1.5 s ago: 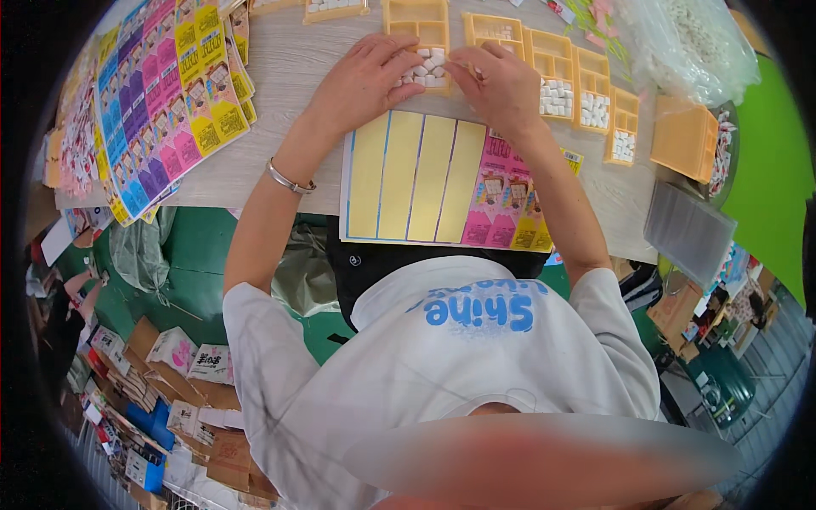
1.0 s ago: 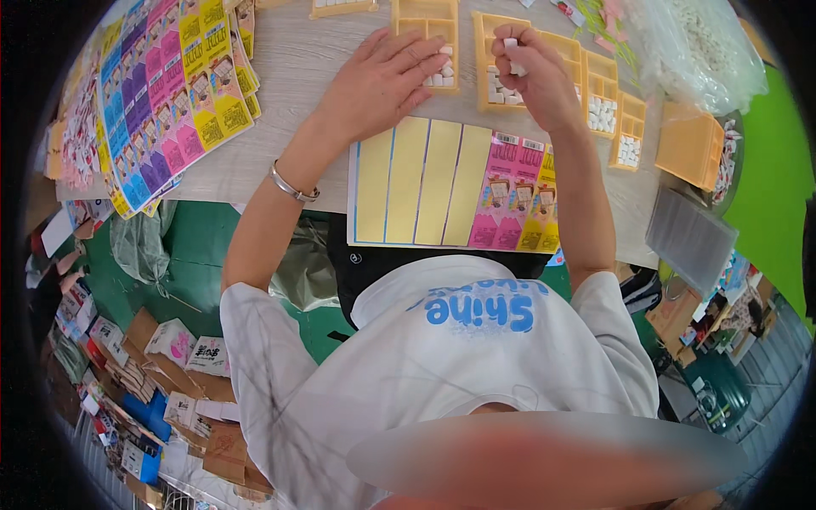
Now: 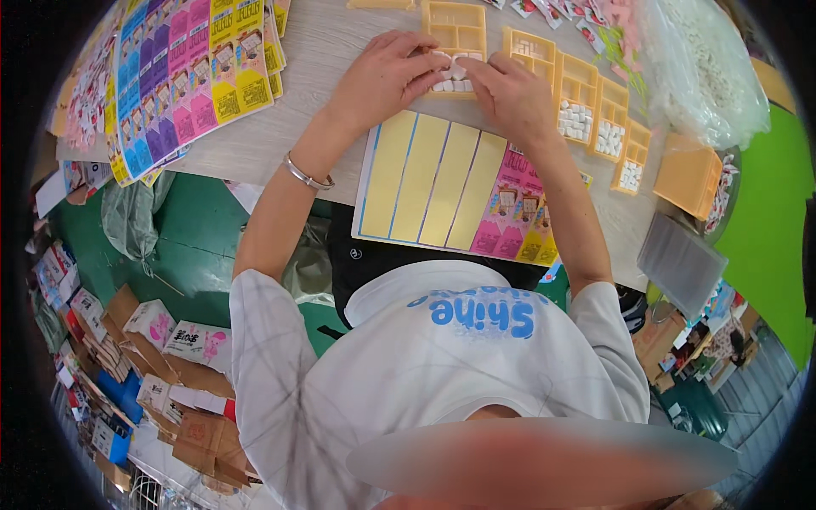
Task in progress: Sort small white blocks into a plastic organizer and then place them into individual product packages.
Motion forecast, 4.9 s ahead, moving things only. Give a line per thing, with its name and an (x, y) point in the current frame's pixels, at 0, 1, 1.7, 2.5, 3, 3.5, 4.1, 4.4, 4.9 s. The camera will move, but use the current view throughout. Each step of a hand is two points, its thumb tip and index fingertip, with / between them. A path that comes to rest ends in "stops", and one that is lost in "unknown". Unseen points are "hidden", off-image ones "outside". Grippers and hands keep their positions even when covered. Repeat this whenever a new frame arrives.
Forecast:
orange compartment tray: (454, 48) (448, 45) (445, 49) (432, 34) (431, 26) (431, 26) (435, 28) (435, 20) (438, 26)
orange compartment tray: (576, 99) (576, 99) (576, 99) (576, 99) (576, 99) (576, 99) (576, 99) (576, 99) (555, 96)
orange compartment tray: (611, 119) (611, 119) (611, 119) (611, 119) (611, 119) (611, 119) (611, 119) (611, 119) (592, 130)
orange compartment tray: (632, 158) (632, 158) (632, 158) (632, 158) (632, 158) (632, 158) (632, 158) (631, 147) (614, 149)
plastic bag of white blocks: (704, 66) (704, 66) (704, 66) (704, 66) (704, 66) (704, 66) (722, 90) (722, 129) (722, 129)
left hand: (439, 78)/(443, 64) (454, 105)/(457, 53) (449, 106)/(448, 53) (486, 107)/(469, 37) (424, 172)/(398, 126) (441, 152)/(418, 94) (493, 116)/(508, 43) (477, 100)/(500, 38) (470, 93)/(494, 44)
right hand: (474, 73)/(463, 58) (467, 68)/(476, 57) (471, 67)/(471, 61) (627, 113)/(619, 99) (542, 186)/(558, 169) (542, 192)/(562, 175) (701, 57)/(714, 60) (604, 159)/(631, 136) (576, 158)/(616, 147)

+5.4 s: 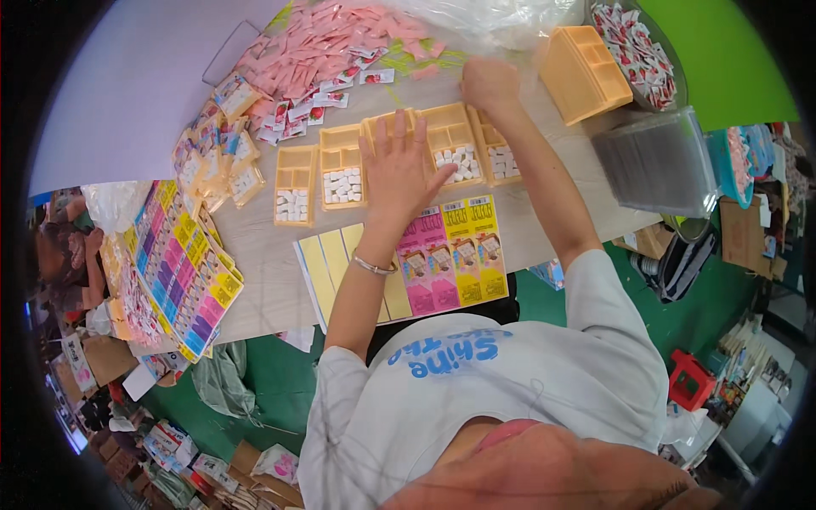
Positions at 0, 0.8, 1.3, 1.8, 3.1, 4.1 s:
orange compartment tray: (383, 138) (386, 140) (400, 156) stops
left hand: (449, 166)/(423, 118) (450, 167)/(421, 124) (427, 174)/(390, 131) (428, 168)/(385, 130) (314, 191)/(294, 171) (310, 192)/(280, 173)
right hand: (464, 81)/(472, 79) (490, 98)/(492, 96) (450, 105)/(456, 100) (466, 63)/(469, 60) (436, 72)/(456, 70) (334, 142)/(331, 140)

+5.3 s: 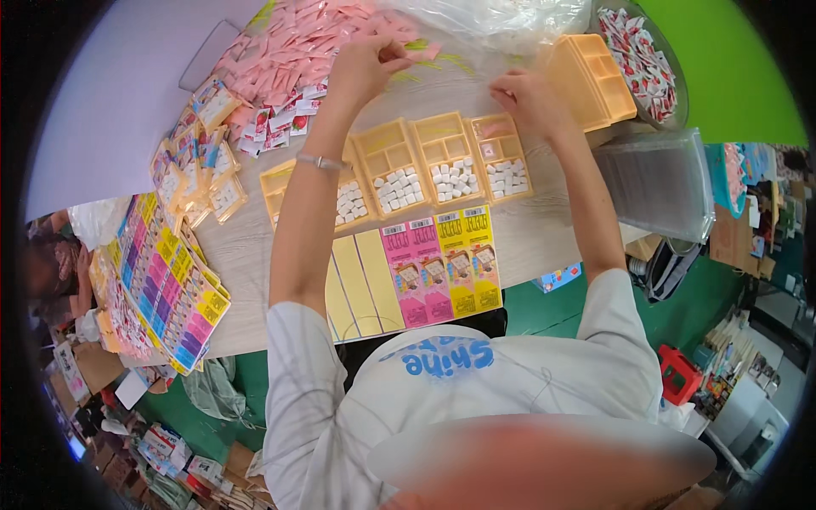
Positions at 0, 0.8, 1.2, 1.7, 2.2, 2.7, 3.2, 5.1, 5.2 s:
small pink packet: (421, 55) hidden hidden (442, 122) stops
small pink packet: hidden hidden hidden hidden (367, 119) (387, 136) stops
plastic bag of white blocks: (497, 19) (509, 18) (510, 4) (518, 4) stops
left hand: (409, 60)/(402, 55) (501, 75)/(493, 67) (494, 88)/(485, 84) (465, 88)/(457, 84) (373, 121)/(366, 121) (381, 146)/(382, 137) (386, 152)/(389, 144) (293, 209)/(266, 190) (288, 205)/(262, 189)
right hand: (496, 92)/(495, 86) (529, 69)/(532, 65) (527, 70)/(527, 56) (444, 50)/(437, 47) (463, 45)/(461, 43) (403, 132)/(403, 127) (414, 86)/(423, 83) (290, 160)/(288, 152) (288, 151)/(286, 142)

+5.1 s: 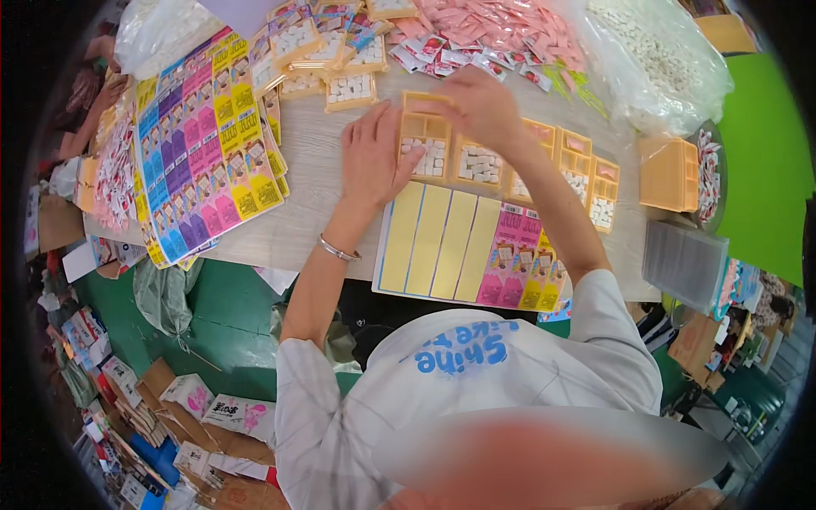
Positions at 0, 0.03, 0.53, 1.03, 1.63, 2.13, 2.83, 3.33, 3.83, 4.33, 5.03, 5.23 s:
strawberry sachet: hidden hidden hidden (530, 75) (604, 166) (607, 175) stops
strawberry sachet: hidden hidden hidden (487, 84) (568, 178) (556, 204) (575, 144) stops
strawberry sachet: hidden hidden hidden hidden hidden hidden hidden (495, 73) (482, 116) (470, 114) stops
strawberry sachet: hidden hidden hidden hidden (538, 78) (538, 78) (538, 78) (529, 70) (566, 121) (577, 146) (538, 146) (534, 132)
left hand: (422, 141)/(403, 108) (421, 135)/(401, 104) (427, 48)/(416, 45) (480, 92)/(484, 94) (556, 179)/(564, 172) (546, 210)/(559, 212) (563, 167)/(564, 134) (483, 76)/(485, 64) (471, 111)/(454, 124) (462, 106)/(443, 106) (531, 135)/(521, 142) (529, 129)/(514, 118)
right hand: (443, 96)/(443, 88) (445, 88)/(447, 79) (469, 49)/(468, 41) (526, 76)/(513, 69) (614, 166)/(610, 163) (574, 188)/(567, 189) (586, 130)/(590, 127) (527, 78)/(533, 73) (563, 119)/(554, 128) (575, 140)/(561, 150) (546, 142)/(538, 151) (538, 126)/(543, 129)

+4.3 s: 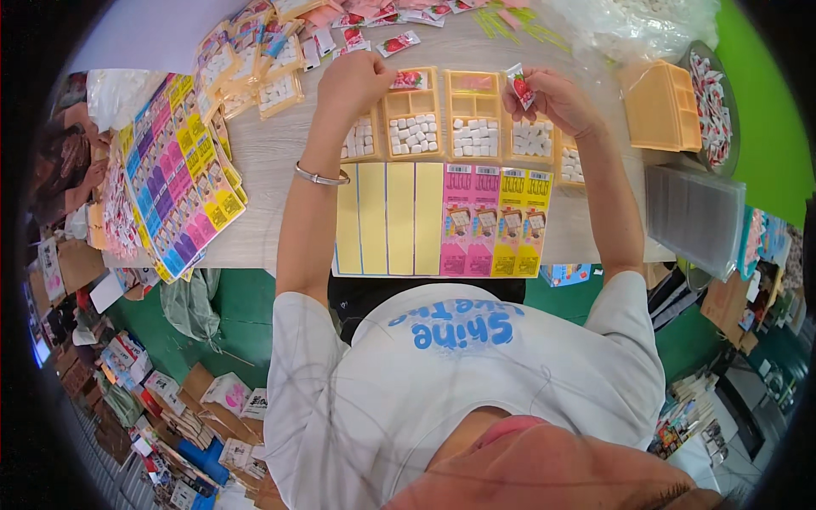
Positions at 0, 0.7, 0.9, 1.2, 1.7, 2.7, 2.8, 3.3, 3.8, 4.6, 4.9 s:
strawberry sachet: (520, 87) (476, 97) (476, 82) stops
strawberry sachet: (398, 43) (398, 43) (398, 43) (398, 43) (374, 52) hidden hidden (351, 87) stops
clear plastic lid: hidden hidden hidden hidden hidden hidden hidden (725, 217) (725, 218) (581, 148) (570, 142)
left hand: (396, 75)/(380, 80) (464, 87)/(460, 96) (467, 81)/(451, 73) (502, 129)/(477, 77) (359, 121)/(333, 87) (383, 133)/(362, 88) (382, 130)/(363, 83) (452, 192)/(440, 128) (493, 221)/(493, 174) (581, 160)/(571, 141) (560, 150)/(556, 115)
right hand: (522, 81)/(508, 96) (488, 90)/(484, 102) (484, 75)/(493, 78) (460, 44)/(470, 36) (379, 62)/(381, 52) (631, 104)/(643, 87) (724, 166)/(734, 159) (727, 225)/(721, 223) (727, 222)/(722, 218) (609, 170)/(598, 171) (588, 150)/(590, 150)

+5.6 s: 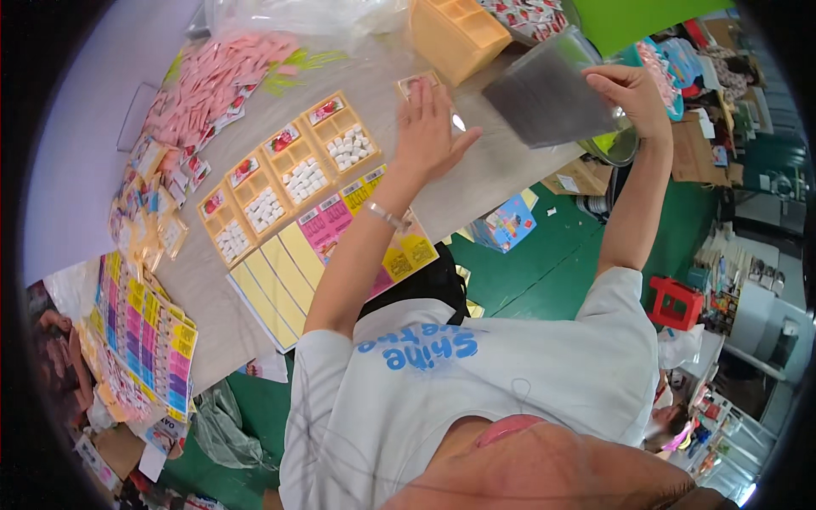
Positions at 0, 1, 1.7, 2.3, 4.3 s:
clear plastic lid: (589, 74) (376, 129) (343, 125) (337, 131) (337, 131)
clear plastic lid: hidden hidden hidden (574, 82) (244, 188)
left hand: (474, 133)/(440, 86) (367, 157)/(358, 137) (394, 140)/(357, 106) (328, 153)/(291, 126) (342, 183)/(325, 157)
right hand: (590, 77)/(585, 72) (413, 115)/(403, 124) (583, 65)/(597, 58) (599, 70)/(592, 72) (606, 66)/(599, 66)

